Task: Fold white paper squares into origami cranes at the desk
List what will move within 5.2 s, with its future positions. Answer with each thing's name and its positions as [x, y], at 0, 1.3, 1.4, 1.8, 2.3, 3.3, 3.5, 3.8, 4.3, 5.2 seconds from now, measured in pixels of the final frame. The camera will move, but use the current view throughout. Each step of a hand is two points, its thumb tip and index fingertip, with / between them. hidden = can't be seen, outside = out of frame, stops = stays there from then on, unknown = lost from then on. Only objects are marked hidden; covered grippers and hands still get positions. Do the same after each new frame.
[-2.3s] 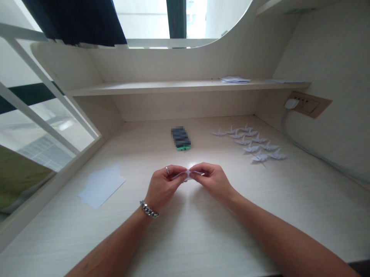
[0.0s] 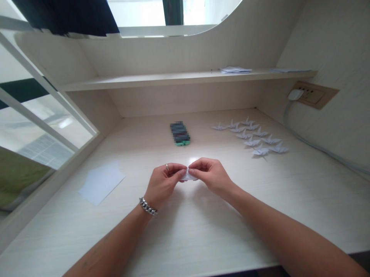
left hand: [189, 171]/[188, 170] [181, 165]/[179, 161] [180, 165]/[179, 161] [187, 174]/[186, 170] [188, 174]/[183, 170] [190, 178]/[189, 174] [187, 177]/[185, 173] [185, 173]/[184, 169] [187, 179]/[189, 171] [187, 173]/[187, 172]
right hand: [189, 171]/[189, 171] [189, 172]/[192, 168] [190, 172]/[192, 168] [189, 176]/[188, 170] [193, 175]/[193, 170] [190, 178]/[192, 177] [193, 177]/[193, 174] [195, 170]/[195, 165] [191, 172]/[191, 166] [191, 172]/[191, 174]

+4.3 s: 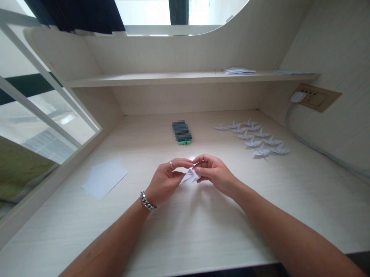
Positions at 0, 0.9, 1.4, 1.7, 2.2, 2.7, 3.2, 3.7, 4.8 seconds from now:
right hand: [194, 169]/[193, 164] [193, 169]/[193, 171] [191, 174]/[191, 173] [191, 175]/[190, 172] [193, 172]/[190, 173] [192, 171]/[190, 173] [193, 171]/[191, 176] [193, 171]/[187, 171] [194, 174]/[193, 179]

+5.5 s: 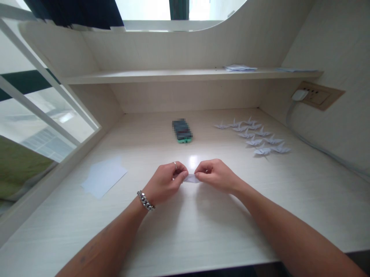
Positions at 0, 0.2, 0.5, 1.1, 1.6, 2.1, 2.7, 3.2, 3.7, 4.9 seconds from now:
partly folded white paper crane: [191, 178] [192, 178] [192, 177] [192, 164] [191, 167] [190, 165] stops
left hand: [186, 173]/[186, 177] [186, 172]/[186, 177] [186, 172]/[185, 177] [185, 161]/[184, 164] [190, 166]/[189, 170] stops
right hand: [198, 175]/[195, 180] [201, 175]/[197, 178] [195, 171]/[193, 174] [196, 163]/[197, 169] [192, 166]/[193, 172] [192, 164]/[192, 167] [193, 165]/[193, 165] [192, 164]/[193, 164] [191, 166]/[192, 167] [192, 167]/[188, 167]

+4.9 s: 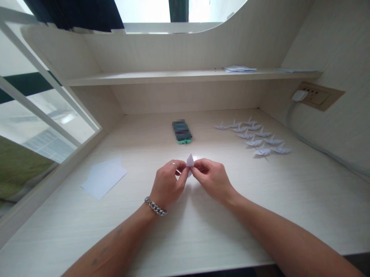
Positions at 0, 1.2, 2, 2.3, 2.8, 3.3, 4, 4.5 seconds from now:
left hand: [188, 168]/[189, 169] [192, 168]/[190, 164] [190, 166]/[187, 166] [191, 166]/[190, 169] [191, 167]/[188, 170] [192, 169]/[188, 174] [195, 170]/[193, 175] [197, 172]/[194, 177]
right hand: [192, 168]/[188, 168] [195, 162]/[195, 163] [191, 166]/[189, 167] [190, 165]/[189, 167] [191, 166]/[189, 168] [191, 165]/[190, 169] [191, 164]/[191, 167] [194, 162]/[195, 163]

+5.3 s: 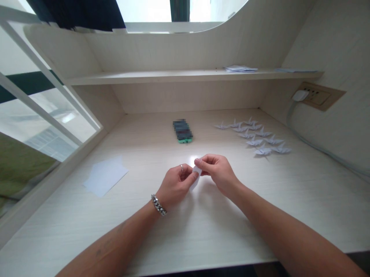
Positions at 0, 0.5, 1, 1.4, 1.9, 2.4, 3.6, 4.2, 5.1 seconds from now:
partly folded white paper crane: [197, 171] [196, 168] [188, 165] [185, 169] [188, 163] [190, 165] [192, 166] stops
left hand: [201, 173]/[195, 180] [201, 172]/[199, 178] [193, 166]/[188, 166] [185, 159]/[177, 155] [179, 153]/[180, 157] [191, 165]/[187, 159] [193, 170]/[191, 167] stops
right hand: [195, 161]/[197, 167] [194, 163]/[195, 168] [190, 173]/[192, 178] [187, 175]/[192, 180] [188, 169]/[192, 175] [192, 163]/[192, 167] [192, 169]/[192, 166] stops

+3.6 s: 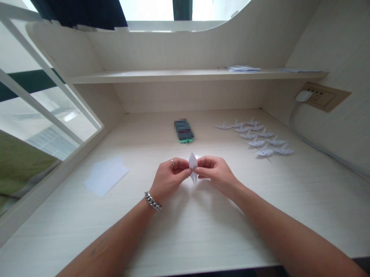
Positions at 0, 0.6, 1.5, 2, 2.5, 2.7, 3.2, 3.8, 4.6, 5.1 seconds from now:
left hand: [194, 170]/[191, 167] [194, 171]/[191, 170] [193, 169]/[192, 167] [193, 170]/[191, 168] [193, 169]/[190, 167] [192, 169]/[191, 167] [193, 170]/[192, 167] [194, 169]/[191, 167] [193, 168]/[185, 163] [192, 166]/[183, 160]
right hand: [193, 170]/[193, 167] [194, 172]/[195, 169] [193, 170]/[196, 167] [193, 173]/[197, 168] [192, 173]/[198, 168] [192, 173]/[199, 168] [192, 171]/[200, 168] [192, 172]/[201, 168] [192, 170]/[197, 164] [194, 167]/[198, 163]

